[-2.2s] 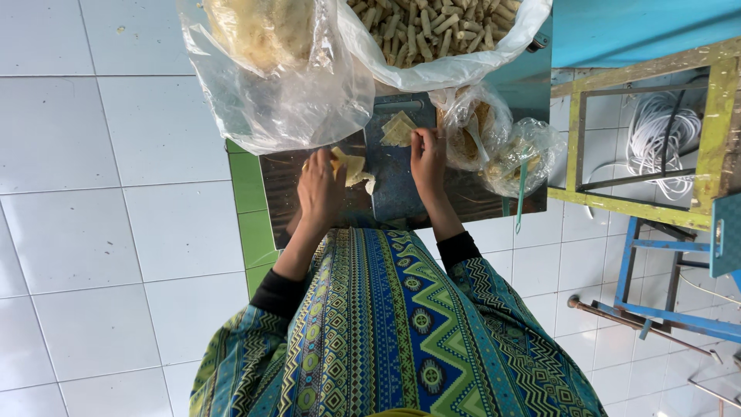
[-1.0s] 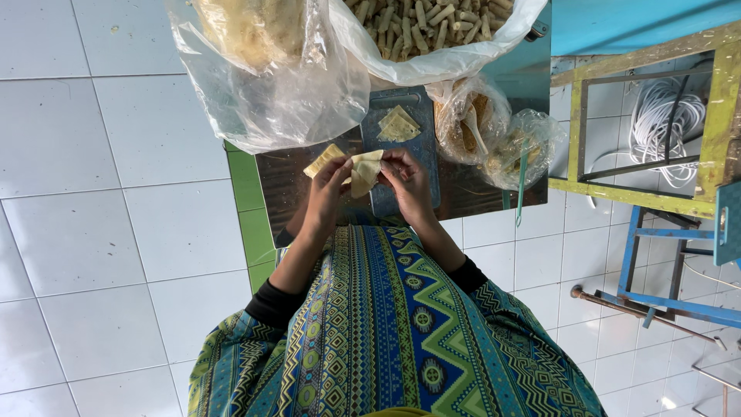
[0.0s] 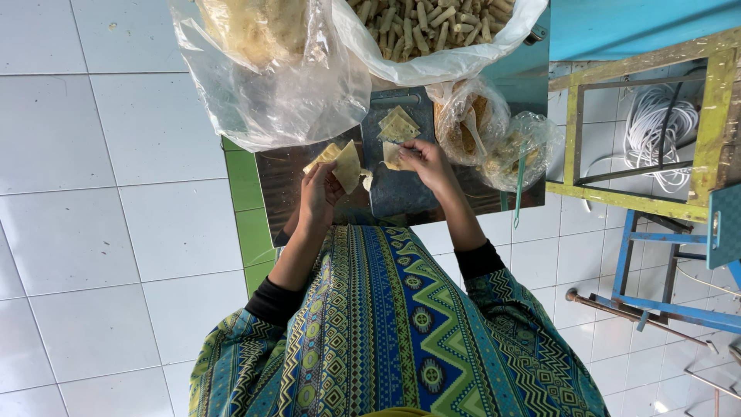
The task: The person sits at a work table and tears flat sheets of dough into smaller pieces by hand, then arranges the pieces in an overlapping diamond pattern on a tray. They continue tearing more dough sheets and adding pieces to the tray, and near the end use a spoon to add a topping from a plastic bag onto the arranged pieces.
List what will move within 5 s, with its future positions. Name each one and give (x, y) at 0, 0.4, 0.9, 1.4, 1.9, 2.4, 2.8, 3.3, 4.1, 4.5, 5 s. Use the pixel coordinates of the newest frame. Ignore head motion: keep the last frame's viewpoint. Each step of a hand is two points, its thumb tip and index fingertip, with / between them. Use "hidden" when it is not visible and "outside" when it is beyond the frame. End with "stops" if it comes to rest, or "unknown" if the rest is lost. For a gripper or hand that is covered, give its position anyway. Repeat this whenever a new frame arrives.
thin dough piece: (394, 155) (385, 152) (392, 154) (395, 155) (411, 141) (395, 137) (393, 130) (391, 135) (397, 137) stops
thin dough piece: (347, 167) (369, 179) (363, 179) (368, 176) hidden hidden hidden (354, 168) (369, 169) (377, 169) (378, 161)
left hand: (330, 163)/(334, 164) (363, 164)/(372, 171) (360, 168)/(362, 170) (362, 162)/(369, 167) (364, 166)/(353, 166) (350, 149)/(342, 147) (348, 162)/(346, 158) (346, 167)/(337, 144) (359, 169)/(354, 142) (371, 177)/(360, 146) (373, 181)/(357, 148)
right hand: (399, 151)/(396, 147) (395, 153)/(391, 147) (409, 148)/(405, 143) (409, 149)/(404, 145) (420, 135)/(419, 129) (403, 151)/(392, 145) (406, 132)/(397, 127) (398, 147)/(391, 140) (391, 158)/(385, 154) (395, 162)/(400, 147) (386, 176)/(384, 169)

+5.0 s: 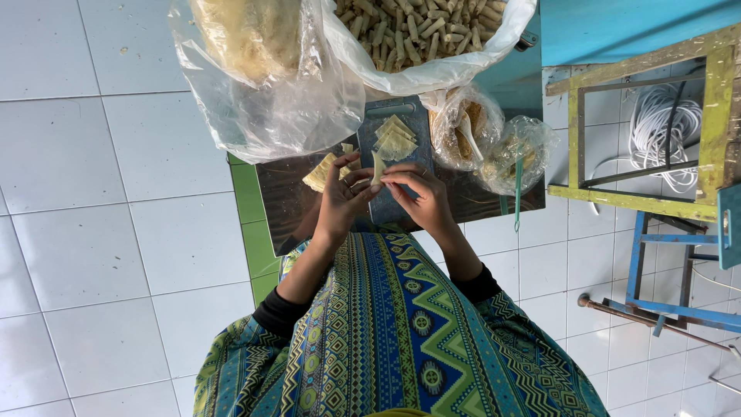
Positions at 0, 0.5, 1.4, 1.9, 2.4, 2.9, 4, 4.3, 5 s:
thin dough piece: (377, 169) (379, 169) (387, 150) (393, 154) (397, 149) (392, 155) (391, 148) hidden hidden
thin dough piece: hidden hidden (342, 170) (343, 169) (342, 169) (340, 170) (390, 161) stops
left hand: (374, 189)/(356, 157) (364, 180)/(347, 176) (321, 173)/(316, 174) (330, 175)/(322, 176) (330, 174)/(321, 175) (327, 176)/(320, 176) (382, 168)/(374, 156) (379, 167)/(373, 155) (352, 167)/(343, 157)
right hand: (386, 184)/(383, 177) (404, 165)/(399, 163) (405, 152)/(411, 150) (410, 154)/(415, 154) (408, 157)/(413, 156) (408, 154)/(413, 153) (394, 158)/(395, 152) (398, 157)/(402, 150) (397, 157)/(404, 154)

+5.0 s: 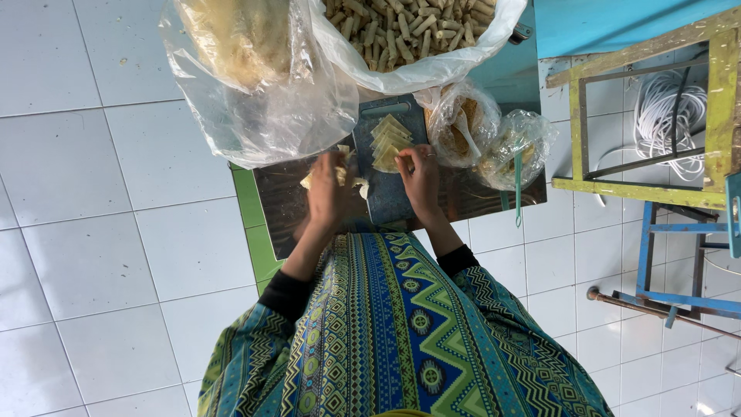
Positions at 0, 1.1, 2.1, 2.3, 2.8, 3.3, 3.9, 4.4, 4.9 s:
stack of pale yellow dough sheets: (322, 178) (339, 172) (332, 176) (330, 177) (329, 176) (328, 176) (328, 176) (342, 175) (344, 179)
left hand: (352, 168)/(342, 158) (340, 187)/(319, 179) (317, 184)/(299, 181) (316, 184)/(297, 181) (316, 183)/(297, 180) (316, 184)/(298, 181) (315, 184)/(297, 181) (334, 187)/(313, 182) (346, 192)/(328, 184)
right hand: (397, 156)/(404, 152) (354, 177)/(354, 170) (411, 163)/(406, 149) (400, 174)/(393, 160) (392, 165)/(392, 158) (403, 165)/(411, 162) (404, 164)/(412, 163) (380, 173)/(385, 167) (357, 185)/(359, 178)

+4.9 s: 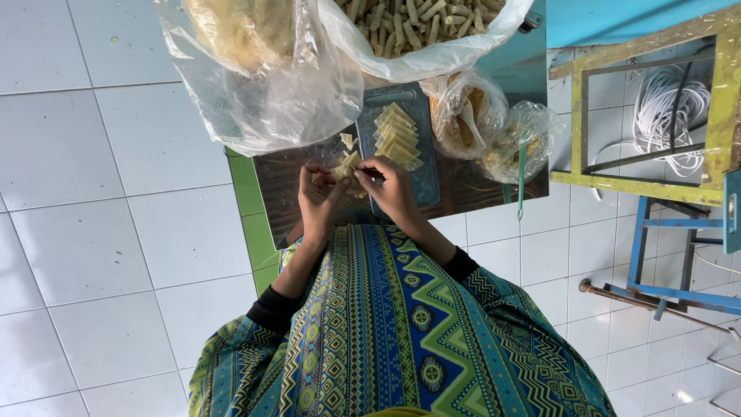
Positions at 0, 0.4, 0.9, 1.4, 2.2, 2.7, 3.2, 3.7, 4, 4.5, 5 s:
stack of pale yellow dough sheets: (346, 169) (349, 176) (337, 172) (321, 165) (327, 165) (352, 162) (362, 164) (365, 167) (354, 171) (346, 174) (330, 166)
thin dough piece: hidden (363, 173) (405, 149) (395, 156) (391, 165) hidden hidden hidden hidden hidden hidden
thin dough piece: hidden hidden hidden hidden hidden hidden hidden hidden hidden (366, 168) (408, 151)
left hand: (346, 181)/(327, 173) (345, 173)/(345, 153) (310, 162)/(331, 146) (310, 165)/(319, 159) (304, 160)/(325, 152) (319, 165)/(352, 150) (350, 189)/(364, 157) (361, 191)/(366, 164) (363, 181)/(365, 164) (336, 169)/(348, 161) (311, 166)/(319, 152)
right hand: (357, 174)/(359, 167) (374, 160)/(367, 156) (422, 142)/(410, 139) (405, 170)/(392, 152) (395, 177)/(391, 157) (362, 171)/(368, 162) (373, 169)/(375, 161) (375, 173)/(377, 162) (370, 177)/(373, 168) (385, 171)/(382, 166) (434, 145)/(415, 143)

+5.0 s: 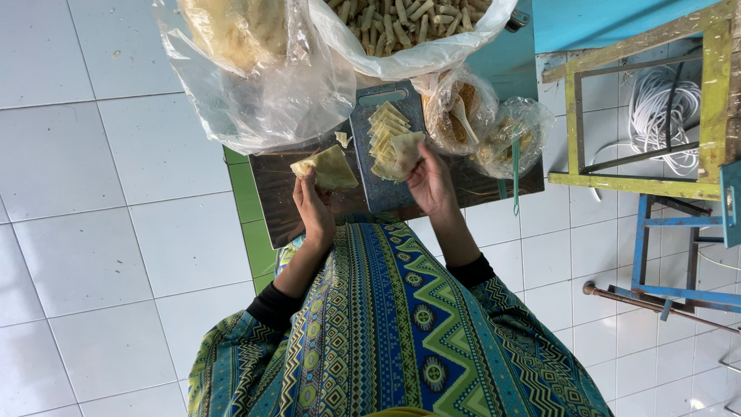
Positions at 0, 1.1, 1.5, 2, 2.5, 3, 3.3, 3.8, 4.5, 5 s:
stack of pale yellow dough sheets: (328, 169) (381, 201) (360, 198) (342, 182) (333, 174) (349, 165) (352, 166) (354, 167) (328, 163) (327, 165)
thin dough piece: (404, 153) (403, 158) (418, 154) (393, 168) (392, 172) hidden hidden hidden hidden hidden
thin dough piece: hidden hidden hidden hidden hidden hidden hidden (392, 156) (393, 168) (389, 179)
left hand: (309, 169)/(316, 156) (373, 186)/(387, 183) (355, 182)/(364, 186) (333, 172)/(334, 158) (320, 165)/(328, 160) (337, 171)/(350, 168) (350, 175)/(361, 169) (331, 171)/(341, 159) (307, 169)/(316, 151) (307, 169)/(315, 153)
right hand: (430, 146)/(410, 145) (418, 151)/(408, 146) (433, 147)/(423, 142) (398, 179)/(384, 163) (387, 186)/(375, 169) (361, 178)/(367, 165) (371, 173)/(373, 166) (407, 156)/(397, 154) (409, 173)/(402, 160) (387, 191)/(382, 186)

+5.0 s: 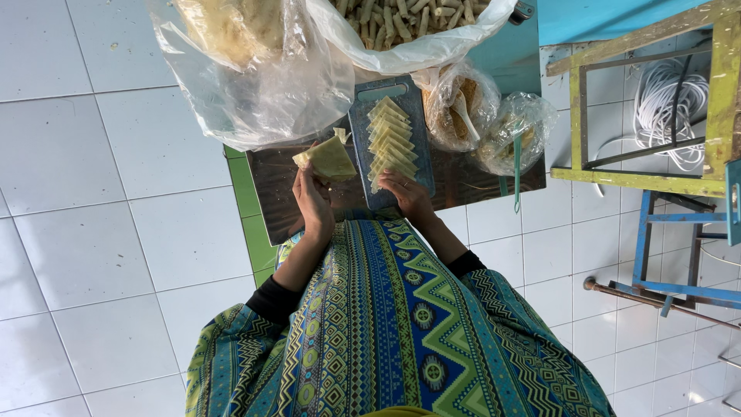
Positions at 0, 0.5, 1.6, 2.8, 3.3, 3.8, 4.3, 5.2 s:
stack of pale yellow dough sheets: (326, 160) (339, 163) (357, 168) (352, 170) (356, 162) (353, 161) (352, 165) (338, 167)
thin dough piece: hidden hidden (386, 160) (390, 186) (383, 186) stops
thin dough piece: hidden hidden hidden hidden hidden hidden (366, 168) (415, 153)
left hand: (306, 165)/(315, 148) (321, 165)/(331, 149) (341, 167)/(353, 167) (334, 165)/(346, 162) (343, 166)/(359, 170) (367, 175)/(365, 166) (357, 178)/(356, 173) (331, 168)/(332, 159)
right hand: (387, 187)/(382, 182) (387, 172)/(385, 162) (404, 155)/(399, 153) (399, 192)/(390, 186) (364, 181)/(369, 170) (375, 171)/(372, 166) (378, 166)/(377, 165) (423, 153)/(421, 146)

